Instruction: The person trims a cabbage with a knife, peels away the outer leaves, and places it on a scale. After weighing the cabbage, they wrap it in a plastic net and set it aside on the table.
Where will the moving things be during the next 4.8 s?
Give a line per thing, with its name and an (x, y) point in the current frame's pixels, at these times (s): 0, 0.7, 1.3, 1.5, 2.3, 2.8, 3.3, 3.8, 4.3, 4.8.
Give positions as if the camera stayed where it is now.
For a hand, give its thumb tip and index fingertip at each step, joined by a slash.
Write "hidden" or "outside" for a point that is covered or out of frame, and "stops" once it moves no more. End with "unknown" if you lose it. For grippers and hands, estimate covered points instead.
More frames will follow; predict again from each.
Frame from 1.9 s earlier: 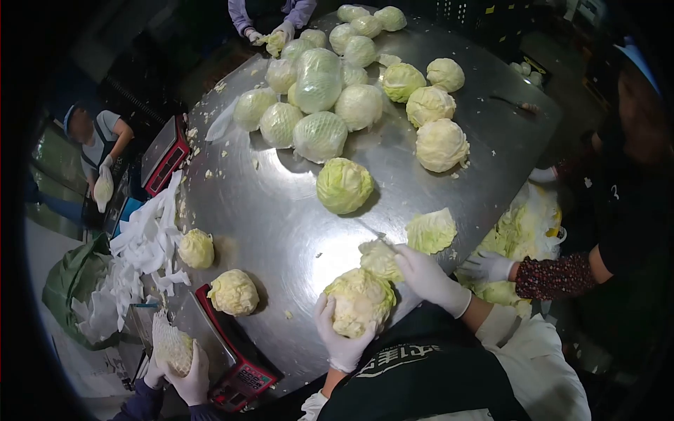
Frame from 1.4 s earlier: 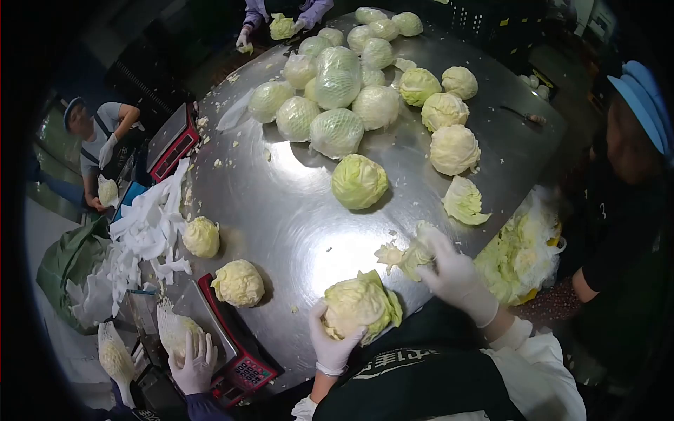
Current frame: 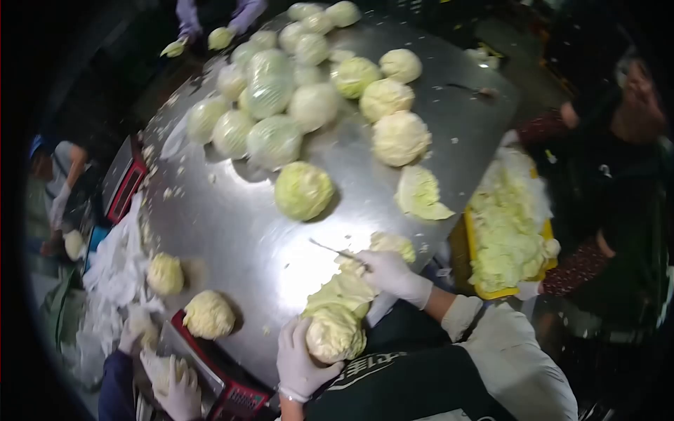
knife with wooden handle: (339, 253) (332, 257) (375, 211) (302, 268) (316, 299) (323, 279) (376, 218) (392, 219) (335, 299) (357, 280)
large light green cabbage: (335, 332) (325, 319) (295, 317) (311, 305) (320, 303) (322, 298) (330, 310) (327, 307) (331, 334) (320, 353)
left hand: (342, 362)/(308, 321) (345, 342)/(304, 306) (267, 333)/(276, 305) (302, 314)/(286, 294) (280, 297)/(305, 277) (294, 301)/(319, 285) (303, 310)/(327, 293) (352, 318)/(344, 293) (316, 321)/(314, 300) (299, 327)/(319, 307)
right hand: (362, 272)/(357, 261) (340, 302)/(343, 274) (382, 242)/(388, 223) (340, 313)/(333, 267) (341, 321)/(328, 278) (349, 326)/(345, 275) (382, 245)/(387, 231) (382, 258)/(379, 256) (374, 342)/(349, 291) (370, 347)/(357, 346)

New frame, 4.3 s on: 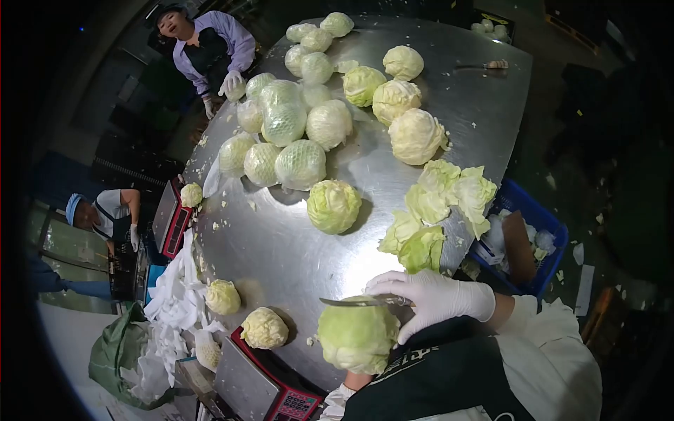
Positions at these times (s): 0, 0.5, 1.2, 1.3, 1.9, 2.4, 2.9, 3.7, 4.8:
knife with wooden handle: (360, 302) (379, 283) (405, 255) (431, 223) (466, 199) (532, 193) (425, 274) (409, 253) hidden
large light green cabbage: (358, 334) (351, 347) (354, 334) (345, 320) (258, 282) (227, 311) stops
yellow-green cabbage: (334, 206) (334, 206) (334, 206) (334, 206) (334, 206) (333, 206) (391, 275) (388, 273) hidden
left hand: (357, 324)/(356, 304) (337, 330)/(357, 310) (344, 316)/(350, 299) (309, 312)/(324, 294) (253, 279)/(231, 281) (333, 209)/(297, 197) (405, 291)/(371, 259) (399, 281)/(366, 260) unknown
right hand: (399, 340)/(373, 294) (398, 345)/(385, 344) (399, 295)/(400, 289) (416, 259)/(420, 251) (466, 229)/(468, 224) (532, 214)/(539, 197) (432, 288)/(433, 272) (430, 279)/(434, 268) unknown

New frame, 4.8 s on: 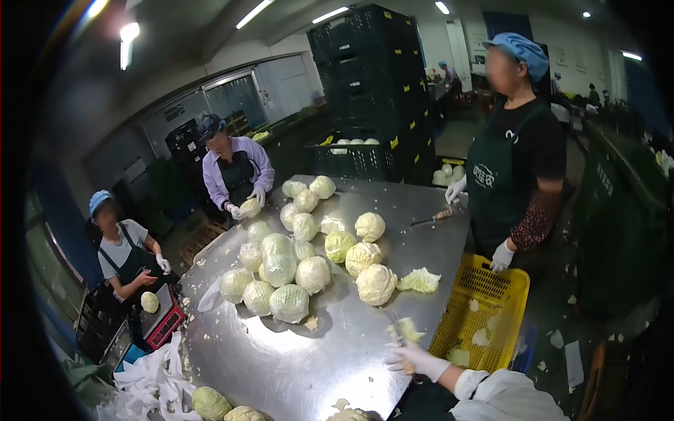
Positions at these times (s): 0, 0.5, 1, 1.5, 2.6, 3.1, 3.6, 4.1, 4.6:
knife with wooden handle: hidden (449, 332) (384, 317) (411, 282) (370, 367) (365, 336) (358, 350) (349, 364) (349, 359)
yellow-green cabbage: hidden (372, 391) (390, 362) hidden (366, 374) (373, 373) (343, 378) stops

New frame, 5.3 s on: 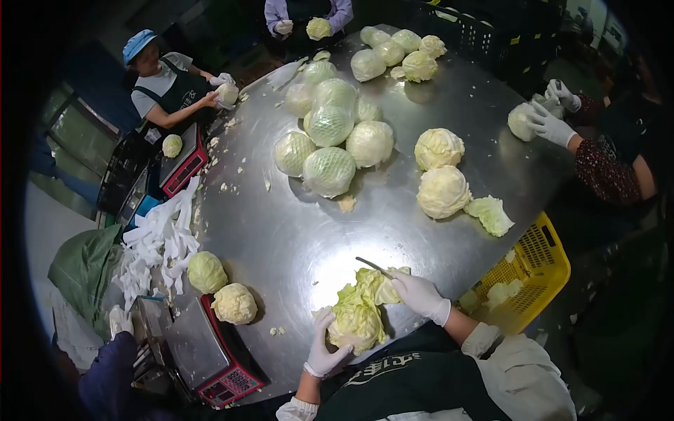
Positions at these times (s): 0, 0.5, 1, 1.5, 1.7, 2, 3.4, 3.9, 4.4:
knife with wooden handle: (376, 267) (388, 274) (401, 281) (386, 297) (395, 278) hidden (392, 297) (440, 273) (392, 308)
yellow-green cabbage: (355, 325) (349, 333) (353, 335) (367, 324) (379, 317) (369, 322) (384, 317) (390, 324) (404, 311)
left hand: (357, 345)/(337, 314) (359, 351)/(333, 329) (367, 351)/(340, 321) (384, 340)/(357, 309) (384, 343)/(373, 309) (379, 348)/(369, 319) (396, 335)/(357, 301) (398, 343)/(360, 302) (412, 331)/(372, 292)
right hand: (397, 280)/(392, 270) (426, 278)/(428, 258) (405, 290)/(409, 285) (378, 314)/(378, 279) (391, 298)/(390, 285) (391, 302)/(395, 284) (400, 326)/(399, 300) (435, 291)/(436, 288) (412, 325)/(414, 293)

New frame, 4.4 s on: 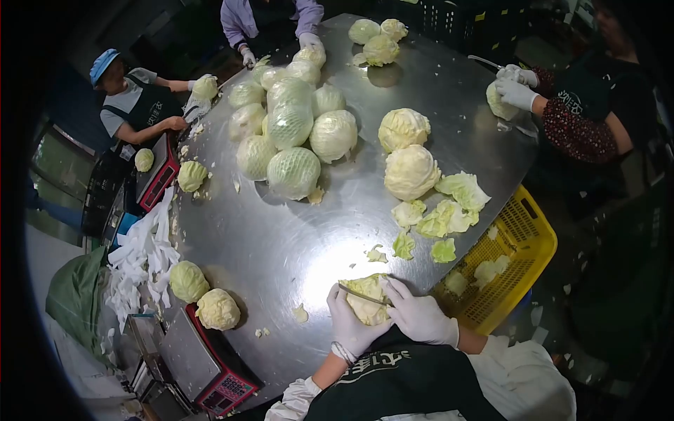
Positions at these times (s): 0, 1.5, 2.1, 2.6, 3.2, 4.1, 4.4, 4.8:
knife with wooden handle: (366, 297) hidden hidden hidden hidden (394, 294) (383, 294) (362, 268)
yellow-green cabbage: (369, 300) (344, 319) (287, 298) (213, 272) (176, 236) stops
pale cream cabbage: (412, 172) (412, 172) (412, 172) (412, 172) (412, 172) (362, 296) stops
left hand: (391, 319)/(345, 283) (360, 338)/(328, 308) (265, 291)/(296, 278) (204, 281)/(219, 265) (404, 205)/(384, 178) (378, 319)/(348, 273) stops
right hand: (390, 313)/(388, 280) (417, 257)/(428, 224) (463, 264)/(472, 238) (455, 271)/(458, 249) (489, 277)/(497, 262) (413, 309)/(412, 293) (407, 315)/(408, 303) (396, 298)/(400, 290)

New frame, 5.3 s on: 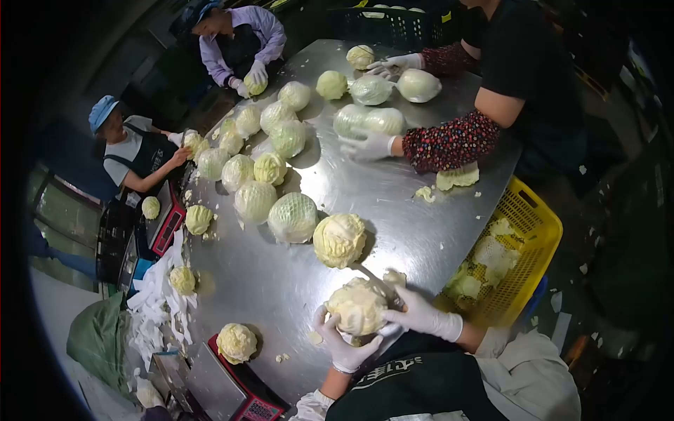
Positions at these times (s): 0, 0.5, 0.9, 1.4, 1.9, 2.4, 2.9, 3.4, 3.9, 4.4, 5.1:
knife with wooden handle: (376, 281) (387, 289) (392, 287) (397, 284) (395, 297) (391, 312) (405, 290) (489, 238) (395, 308) (409, 295) (352, 316)
pale cream cabbage: (357, 306) (382, 300) (387, 298) (356, 333) (376, 324) (388, 315) (398, 316) (371, 325) (383, 319) (377, 324) (359, 338)
left hand: (374, 330)/(333, 310) (399, 317)/(365, 297) (407, 314)/(373, 298) (353, 354)/(333, 328) (383, 340)/(347, 309) (407, 333)/(377, 306) (411, 331)/(381, 306) (379, 343)/(347, 314) (401, 336)/(368, 308) (386, 345)/(358, 313) (374, 358)/(336, 326)
right hand: (383, 315)/(382, 288) (406, 306)/(405, 279) (416, 286)/(414, 270) (404, 301)/(404, 294) (453, 279)/(458, 253) (414, 323)/(412, 293) (421, 303)/(416, 283) (489, 256)/(492, 248) (411, 317)/(408, 294) (399, 303)/(403, 292) (369, 332)/(362, 311)

